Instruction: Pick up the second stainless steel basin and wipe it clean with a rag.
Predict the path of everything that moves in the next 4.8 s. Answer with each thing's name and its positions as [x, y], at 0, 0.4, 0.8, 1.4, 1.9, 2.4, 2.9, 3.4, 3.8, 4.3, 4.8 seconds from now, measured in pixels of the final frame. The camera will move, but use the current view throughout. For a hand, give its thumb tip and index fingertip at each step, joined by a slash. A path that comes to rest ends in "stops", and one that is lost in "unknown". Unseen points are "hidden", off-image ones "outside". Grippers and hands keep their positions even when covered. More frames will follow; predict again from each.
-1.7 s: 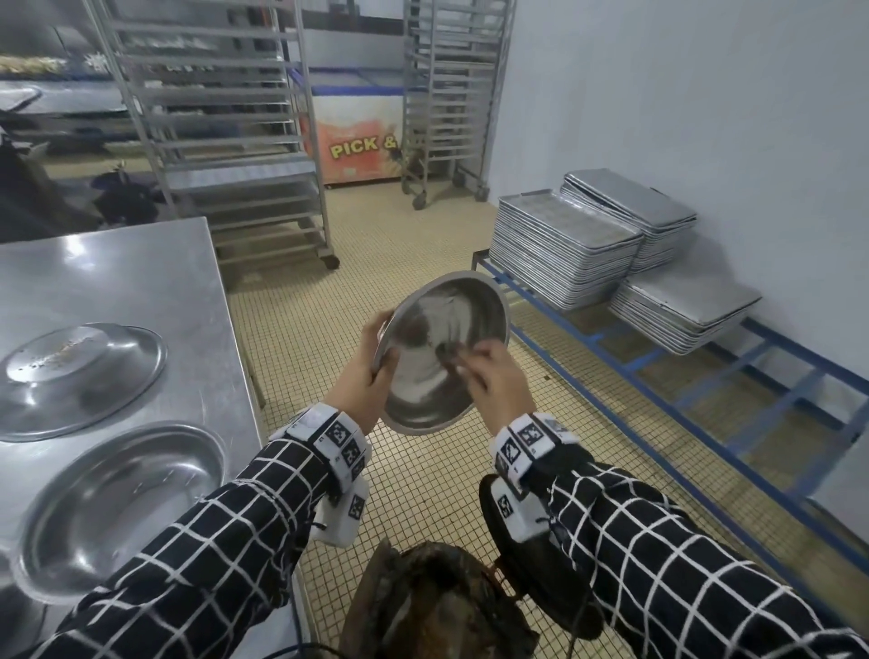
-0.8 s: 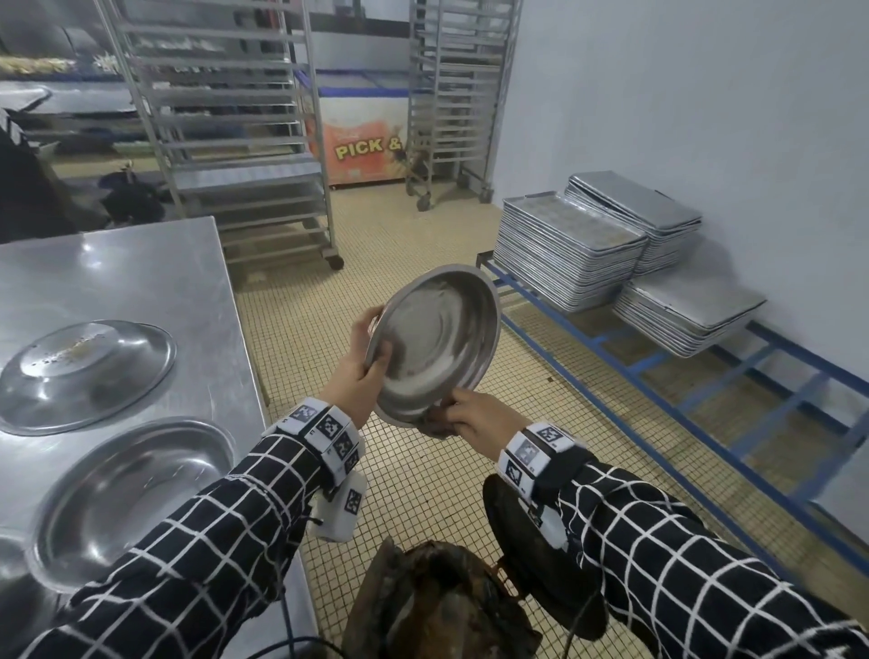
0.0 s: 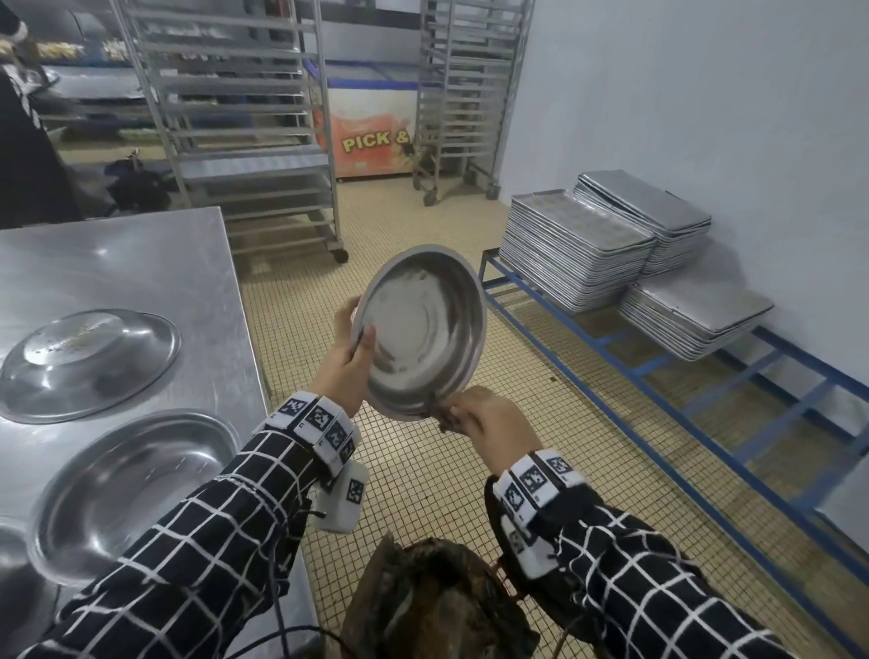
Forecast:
stainless steel basin: [420, 332] [452, 334] [443, 325] [432, 392] [419, 346] [420, 346] [438, 345] [432, 389] [429, 383] [404, 357] [423, 366]
small gray-brown rag: [447, 413] [397, 392] [392, 389] [509, 353] [512, 365] [380, 411] [393, 411] [485, 369] [510, 371] [493, 403] [384, 427]
left hand: [374, 322]/[367, 295] [393, 315]/[394, 296] [389, 309]/[389, 284] [377, 343]/[394, 363] [378, 372]/[368, 360] [362, 337]/[362, 316] [386, 321]/[385, 297] [390, 343]/[383, 341] [383, 369]/[359, 348] [359, 370]/[349, 353] [371, 335]/[372, 311]
right hand: [454, 407]/[440, 395] [386, 429]/[389, 374] [399, 415]/[389, 376] [489, 365]/[507, 345] [494, 370]/[496, 366] [375, 429]/[374, 404] [399, 428]/[390, 390] [477, 384]/[506, 342] [502, 377]/[504, 390] [492, 384]/[487, 405] [387, 458]/[376, 416]

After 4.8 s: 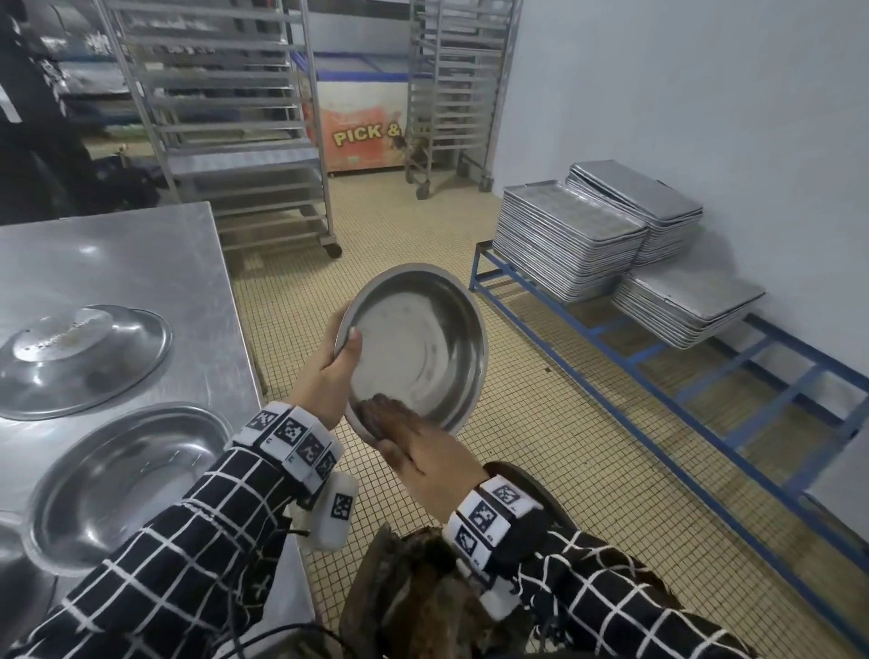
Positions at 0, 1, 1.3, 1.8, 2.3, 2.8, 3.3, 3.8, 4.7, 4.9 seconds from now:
stainless steel basin: [411, 353] [420, 406] [419, 354] [380, 358] [400, 366] [409, 377] [417, 403] [380, 335] [401, 385] [397, 368]
small gray-brown rag: [375, 414] [498, 360] [511, 363] [457, 381] [409, 418] [461, 375] [502, 370] [464, 409] [418, 409] [374, 428]
left hand: [359, 323]/[360, 299] [371, 350]/[383, 359] [381, 376]/[358, 340] [329, 350]/[316, 333] [341, 334]/[325, 314] [353, 336]/[364, 319] [359, 357]/[357, 348] [331, 357]/[320, 344] [339, 337]/[343, 328] [337, 326]/[342, 315]
right hand: [378, 444]/[367, 404] [481, 365]/[488, 373] [492, 364]/[493, 370] [447, 385]/[445, 386] [399, 442]/[397, 405] [448, 406]/[459, 360] [491, 372]/[492, 379] [477, 376]/[467, 388] [398, 435]/[402, 402] [383, 440]/[378, 419]

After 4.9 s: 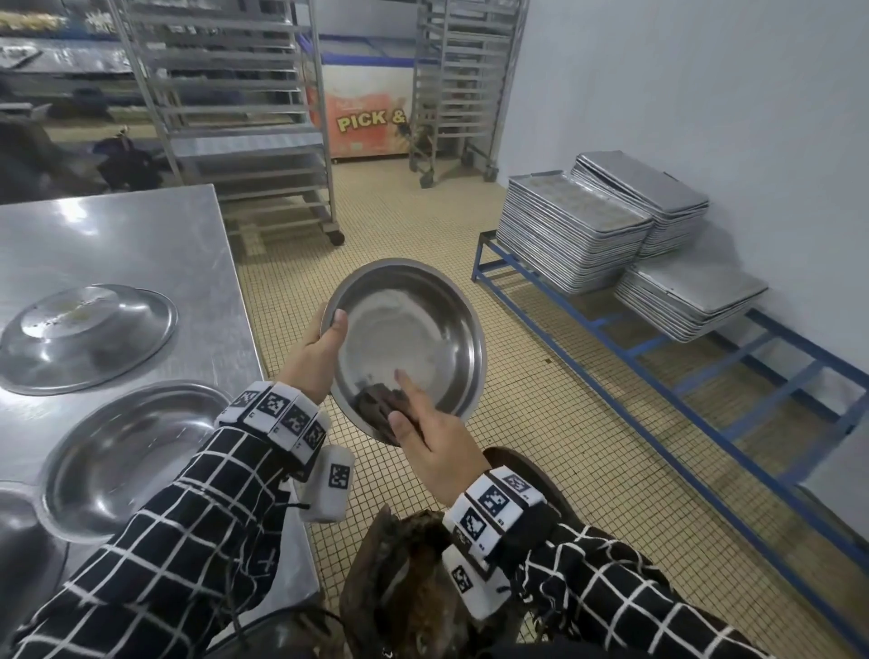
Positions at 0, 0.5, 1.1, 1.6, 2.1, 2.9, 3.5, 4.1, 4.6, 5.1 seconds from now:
stainless steel basin: [403, 349] [414, 387] [408, 378] [422, 396] [434, 343] [431, 323] [408, 317] [411, 348] [412, 319] [426, 336]
small gray-brown rag: [380, 406] [444, 344] [494, 363] [507, 356] [527, 351] [516, 359] [504, 333] [507, 328] [509, 339] [523, 346]
left hand: [345, 305]/[349, 296] [364, 341]/[376, 368] [344, 336]/[363, 362] [358, 342]/[383, 372] [374, 333]/[382, 335] [406, 350]/[410, 364] [340, 328]/[358, 337] [332, 308]/[362, 317] [355, 336]/[372, 348] [366, 331]/[381, 335]
right hand: [389, 418]/[384, 398] [449, 378]/[456, 332] [487, 367]/[484, 377] [500, 364]/[496, 368] [514, 359]/[513, 356] [499, 361]/[503, 363] [493, 337]/[495, 338] [500, 333]/[500, 342] [498, 342]/[499, 346] [514, 350]/[512, 354]

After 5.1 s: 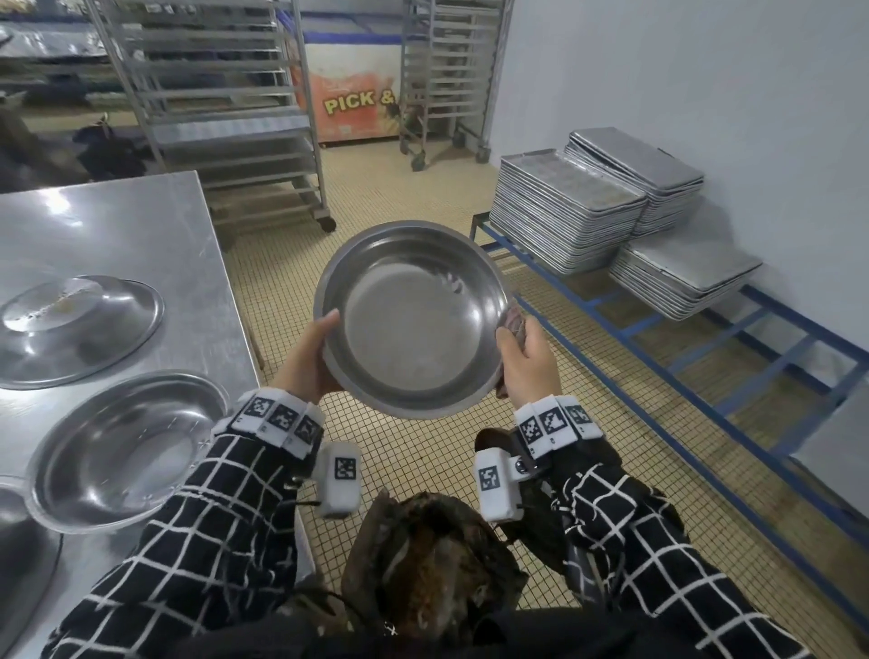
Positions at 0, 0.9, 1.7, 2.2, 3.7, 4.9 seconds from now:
stainless steel basin: [413, 318] [397, 319] [397, 383] [430, 381] [414, 365] [412, 384]
small gray-brown rag: [512, 326] [436, 341] [430, 373] [505, 326] [478, 340] [440, 311]
left hand: [351, 314]/[367, 318] [347, 308]/[336, 291] [364, 332]/[369, 325] [385, 327]/[394, 346] [346, 317]/[366, 322] [386, 324]/[394, 352]
right hand: [503, 330]/[501, 334] [432, 352]/[433, 340] [427, 370]/[432, 379] [502, 330]/[503, 326] [479, 352]/[487, 319] [448, 340]/[456, 300]

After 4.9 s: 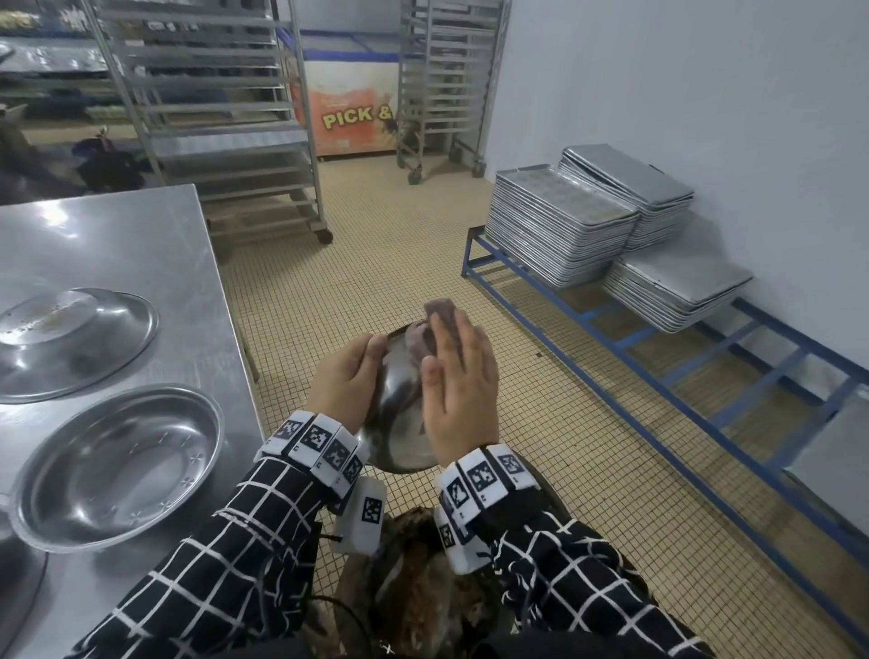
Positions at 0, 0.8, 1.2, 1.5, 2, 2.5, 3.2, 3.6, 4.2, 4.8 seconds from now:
stainless steel basin: [405, 399] [429, 439] [413, 426] [409, 411] [410, 402] [422, 399] [418, 433] [406, 411] [408, 398] [435, 398]
small gray-brown rag: [433, 326] [461, 367] [437, 363] [444, 335] [448, 348] [504, 369] [459, 345] [432, 346] [433, 328] [523, 378]
left hand: [379, 339]/[387, 367] [405, 377]/[409, 393] [390, 360]/[394, 385] [389, 342]/[398, 368] [382, 336]/[393, 363] [348, 336]/[369, 356] [386, 361]/[397, 379] [377, 341]/[391, 362] [387, 336]/[394, 366] [364, 359]/[371, 358]
right hand: [440, 355]/[449, 315] [467, 368]/[458, 374] [442, 376]/[445, 356] [431, 379]/[441, 339] [435, 389]/[443, 346] [508, 375]/[493, 369] [459, 358]/[460, 349] [441, 372]/[448, 342] [440, 354]/[454, 317] [518, 368]/[505, 371]

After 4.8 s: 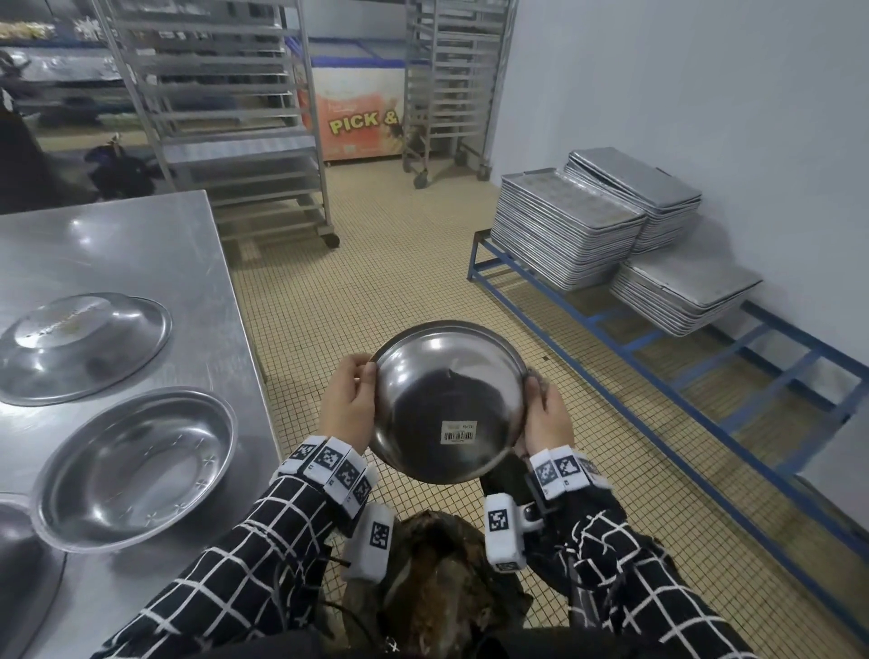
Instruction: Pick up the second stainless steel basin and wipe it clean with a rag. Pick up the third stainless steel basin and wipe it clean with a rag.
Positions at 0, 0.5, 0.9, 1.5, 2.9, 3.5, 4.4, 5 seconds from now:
stainless steel basin: [447, 401] [439, 424] [440, 412] [436, 400] [11, 459] outside outside outside
small gray-brown rag: [534, 382] [476, 334] [489, 346] [497, 345] [200, 404] hidden hidden outside
left hand: [377, 362]/[383, 362] [406, 365]/[411, 390] [390, 351]/[406, 379] [392, 343]/[404, 374] outside outside outside outside
right hand: [529, 372]/[516, 375] [474, 349]/[478, 331] [496, 371]/[493, 348] [495, 360]/[491, 353] [183, 432]/[182, 398] outside outside/[1, 392] outside

